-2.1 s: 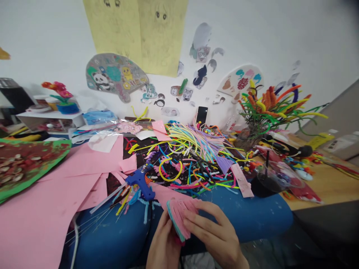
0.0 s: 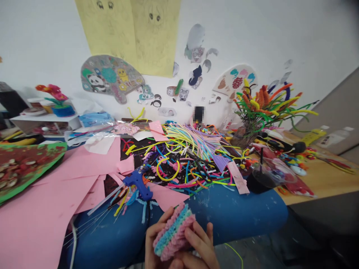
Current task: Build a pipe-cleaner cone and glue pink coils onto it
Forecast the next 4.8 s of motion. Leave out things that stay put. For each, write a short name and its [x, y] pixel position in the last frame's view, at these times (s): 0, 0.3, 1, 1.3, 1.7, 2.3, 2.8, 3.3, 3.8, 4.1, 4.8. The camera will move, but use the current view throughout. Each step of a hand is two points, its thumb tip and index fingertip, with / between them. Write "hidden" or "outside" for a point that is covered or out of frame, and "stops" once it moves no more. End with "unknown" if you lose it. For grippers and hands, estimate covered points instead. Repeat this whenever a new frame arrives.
pink and blue pipe-cleaner cone: hidden [176, 239] [179, 233] [185, 250] [199, 220] [200, 207] [196, 209] [200, 220] [198, 229] [197, 230] [193, 237]

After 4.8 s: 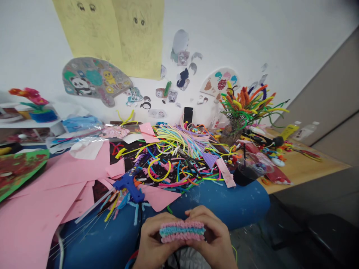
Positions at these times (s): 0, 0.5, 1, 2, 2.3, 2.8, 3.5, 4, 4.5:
pink and blue pipe-cleaner cone: [182, 231] [181, 230] [182, 230] [185, 226] [185, 227] [185, 226] [203, 210] [190, 233] [189, 233]
left hand: [189, 240]/[189, 229] [186, 235]/[187, 228] [188, 238]/[187, 231] [189, 241]/[185, 216] [186, 232]/[190, 224] [166, 221]/[173, 236] unknown
right hand: [186, 243]/[185, 229] [187, 243]/[186, 218] [187, 233]/[187, 226] [190, 228]/[189, 221] [186, 237]/[188, 218] [192, 228]/[189, 217] [209, 216]/[199, 209] [189, 250]/[195, 221] [236, 239]/[212, 230]

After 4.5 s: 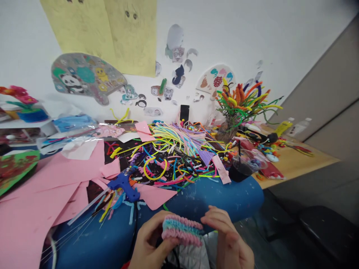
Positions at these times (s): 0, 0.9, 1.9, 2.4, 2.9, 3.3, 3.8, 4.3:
pink and blue pipe-cleaner cone: [182, 230] [182, 232] [163, 218] [153, 213] [153, 212] [154, 202] [148, 203] [158, 197]
hot pink pipe cleaner: [171, 182] [171, 182] [171, 182] [171, 184] [169, 180] [187, 148] [178, 194] [180, 213]
left hand: [179, 234]/[179, 223] [177, 231]/[178, 223] [160, 220]/[158, 218] [150, 214]/[147, 205] [151, 213]/[147, 208] [153, 209]/[150, 203] [150, 205]/[144, 199] [152, 211]/[143, 205]
right hand: [228, 234]/[205, 226] [204, 246]/[198, 226] unknown

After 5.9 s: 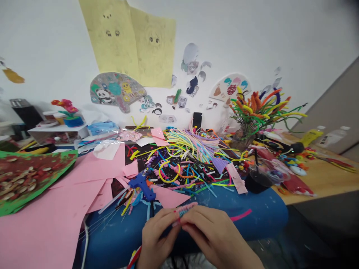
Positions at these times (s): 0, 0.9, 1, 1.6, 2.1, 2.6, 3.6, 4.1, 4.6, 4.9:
pink and blue pipe-cleaner cone: [185, 211] [197, 244] [197, 245] [198, 261] [181, 216] [176, 204] [190, 222] [189, 215] [179, 196] [182, 195]
hot pink pipe cleaner: [230, 220] [219, 198] [219, 195] [189, 253] [209, 181] [202, 232] [205, 235] [206, 237] [208, 216] [239, 227]
left hand: [178, 223]/[180, 217] [189, 253]/[192, 247] [190, 255]/[194, 249] outside/[190, 250] [177, 215]/[161, 189] [174, 201]/[166, 191] [194, 238]/[181, 201] [188, 221]/[185, 208] [178, 206]/[180, 205] [181, 206]/[182, 203]
right hand: [187, 225]/[180, 227] [195, 231]/[196, 245] [194, 233]/[195, 243] [183, 240]/[186, 232] [195, 180]/[198, 187] [185, 205]/[194, 205] unknown

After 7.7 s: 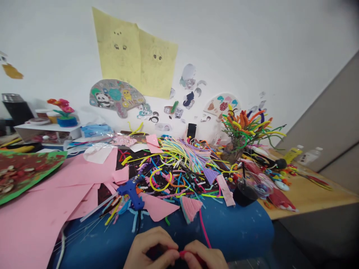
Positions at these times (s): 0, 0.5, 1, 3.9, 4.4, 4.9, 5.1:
pink and blue pipe-cleaner cone: [190, 208] [190, 208] [193, 208] [181, 230] [180, 232] [184, 231] [184, 232]
hot pink pipe cleaner: [205, 235] [218, 232] [228, 230] hidden hidden [174, 251] [172, 244]

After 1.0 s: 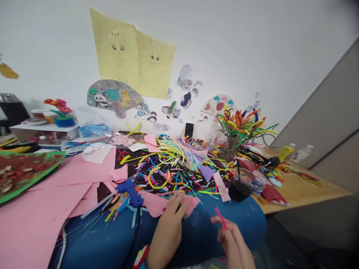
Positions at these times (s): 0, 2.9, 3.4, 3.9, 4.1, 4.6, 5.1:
pink and blue pipe-cleaner cone: [190, 204] [179, 224] [178, 226] [181, 225] [182, 226] [182, 243] [188, 257]
hot pink pipe cleaner: [223, 223] hidden hidden [172, 241] [170, 235] [173, 237] [175, 248]
left hand: [175, 217]/[192, 202] [171, 236]/[173, 226] [169, 238]/[169, 226] [166, 240]/[174, 237] [168, 238]/[174, 234] [171, 246]/[176, 246] [172, 256]/[178, 259]

